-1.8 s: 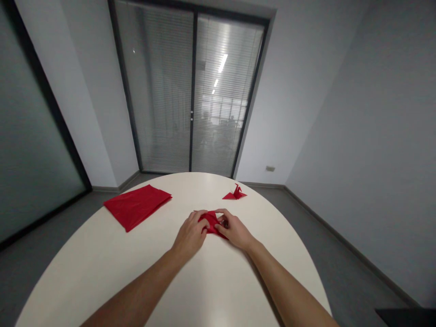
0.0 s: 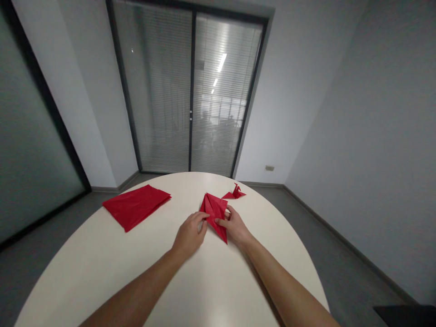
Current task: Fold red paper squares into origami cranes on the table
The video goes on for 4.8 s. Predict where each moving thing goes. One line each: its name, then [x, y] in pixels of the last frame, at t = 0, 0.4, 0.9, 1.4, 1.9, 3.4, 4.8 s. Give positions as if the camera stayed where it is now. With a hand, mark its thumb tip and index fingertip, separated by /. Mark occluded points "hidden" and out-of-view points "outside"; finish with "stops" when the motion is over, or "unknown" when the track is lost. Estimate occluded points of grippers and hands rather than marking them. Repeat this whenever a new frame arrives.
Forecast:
partly folded red origami paper: [215, 213] [211, 214] [208, 224] [212, 222] [212, 221] [207, 224] [207, 222]
left hand: [205, 221]/[210, 217] [200, 217]/[204, 211] [195, 221]/[198, 211] [202, 231]/[207, 230] [205, 228]/[206, 231] [204, 235]/[214, 229] [209, 230]/[211, 228]
right hand: [215, 221]/[218, 206] [223, 223]/[214, 213] [215, 235]/[209, 228] [216, 239]/[211, 227] [217, 237]/[217, 232] [214, 244]/[209, 221] [217, 230]/[215, 232]

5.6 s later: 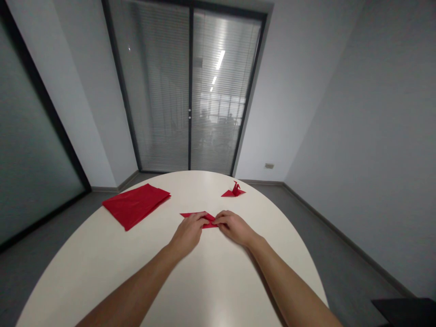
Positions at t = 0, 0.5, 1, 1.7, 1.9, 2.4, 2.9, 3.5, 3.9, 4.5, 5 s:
left hand: [199, 226]/[211, 223] [201, 226]/[209, 224] [203, 225]/[207, 224] [211, 235]/[207, 224] [214, 237]/[209, 222] [209, 235]/[210, 223] [208, 236]/[211, 222] [206, 230]/[210, 218] [205, 230]/[209, 217] [205, 229]/[208, 216] [205, 226]/[208, 215]
right hand: [220, 224]/[209, 225] [216, 233]/[210, 235] [217, 238]/[207, 237] [216, 235]/[209, 228] [215, 239]/[207, 225] [213, 239]/[208, 219] [213, 239]/[208, 220] [214, 229]/[207, 216] [216, 224]/[211, 217] [219, 224]/[211, 219] [221, 228]/[215, 227]

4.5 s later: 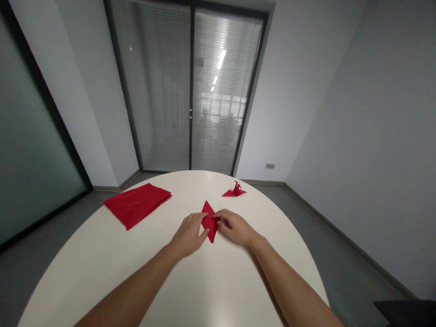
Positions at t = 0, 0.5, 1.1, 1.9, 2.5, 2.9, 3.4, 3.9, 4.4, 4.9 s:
partly folded red origami paper: [210, 222] [210, 221] [210, 221] [211, 223] [213, 226] [212, 226] [215, 224] [214, 224] [215, 227] [217, 227]
left hand: [207, 229]/[209, 215] [207, 225]/[209, 214] [201, 222]/[207, 212] [201, 218]/[202, 219] [202, 219]/[204, 219] [204, 219]/[204, 213] [206, 222]/[209, 212] [205, 219]/[208, 213] [208, 227]/[215, 214] [209, 229]/[217, 216]
right hand: [221, 224]/[213, 218] [223, 228]/[217, 226] [220, 222]/[218, 221] [221, 217]/[222, 219] [219, 217]/[220, 219] [219, 220]/[216, 213] [225, 221]/[223, 214] [223, 215]/[223, 216] [220, 219]/[218, 206] [224, 215]/[223, 210]

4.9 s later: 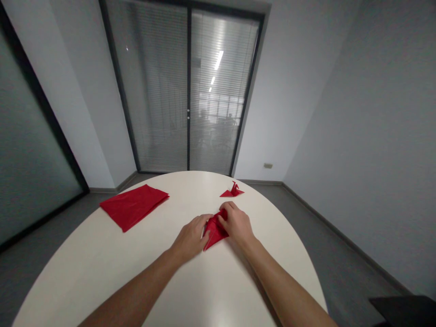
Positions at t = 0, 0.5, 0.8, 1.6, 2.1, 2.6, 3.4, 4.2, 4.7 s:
left hand: [206, 231]/[214, 217] [202, 231]/[214, 217] [200, 231]/[212, 219] [206, 228]/[213, 223] [211, 229]/[216, 229] [207, 233]/[212, 235] [203, 237]/[217, 226] [208, 235]/[219, 231] [208, 236]/[219, 232]
right hand: [221, 216]/[221, 211] [226, 214]/[223, 211] [230, 213]/[225, 209] [221, 213]/[218, 215] [224, 215]/[219, 223] [233, 228]/[222, 228] [228, 211]/[227, 200] [227, 210]/[230, 206] [226, 213]/[229, 209]

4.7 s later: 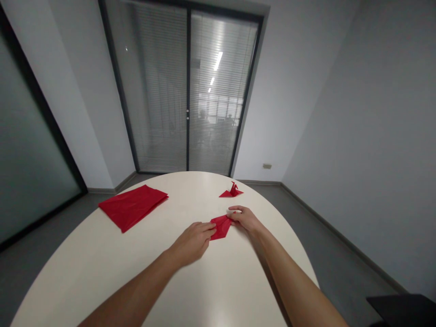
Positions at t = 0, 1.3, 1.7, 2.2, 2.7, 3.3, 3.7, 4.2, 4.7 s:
partly folded red origami paper: [219, 226] [212, 223] [210, 224] stops
left hand: [208, 237]/[219, 233] [206, 236]/[214, 229] [206, 234]/[212, 226] [210, 239]/[216, 224] [209, 240]/[214, 225] [209, 238]/[207, 220] [210, 237]/[211, 221] [206, 235]/[208, 216] [207, 233]/[208, 220]
right hand: [226, 214]/[229, 210] [215, 227]/[214, 214] [215, 229]/[210, 216] [214, 229]/[211, 214] [213, 228]/[216, 214] [211, 230]/[212, 214] [210, 234]/[210, 216] [210, 234]/[209, 215] [220, 230]/[212, 220]

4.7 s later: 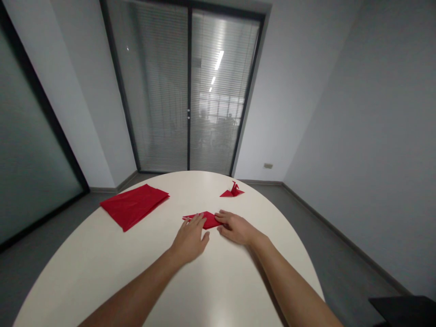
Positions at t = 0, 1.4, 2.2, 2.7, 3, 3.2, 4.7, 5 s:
left hand: [207, 231]/[207, 219] [203, 226]/[207, 222] [199, 222]/[203, 226] [199, 226]/[208, 227] [200, 228]/[207, 229] [205, 228]/[207, 228] [209, 232]/[212, 230] [212, 234]/[212, 229]
right hand: [219, 228]/[212, 219] [222, 225]/[220, 225] [222, 225]/[219, 225] [222, 225]/[217, 226] [223, 230]/[218, 234] [222, 233]/[216, 232] [219, 230]/[211, 231] [216, 229]/[212, 230]

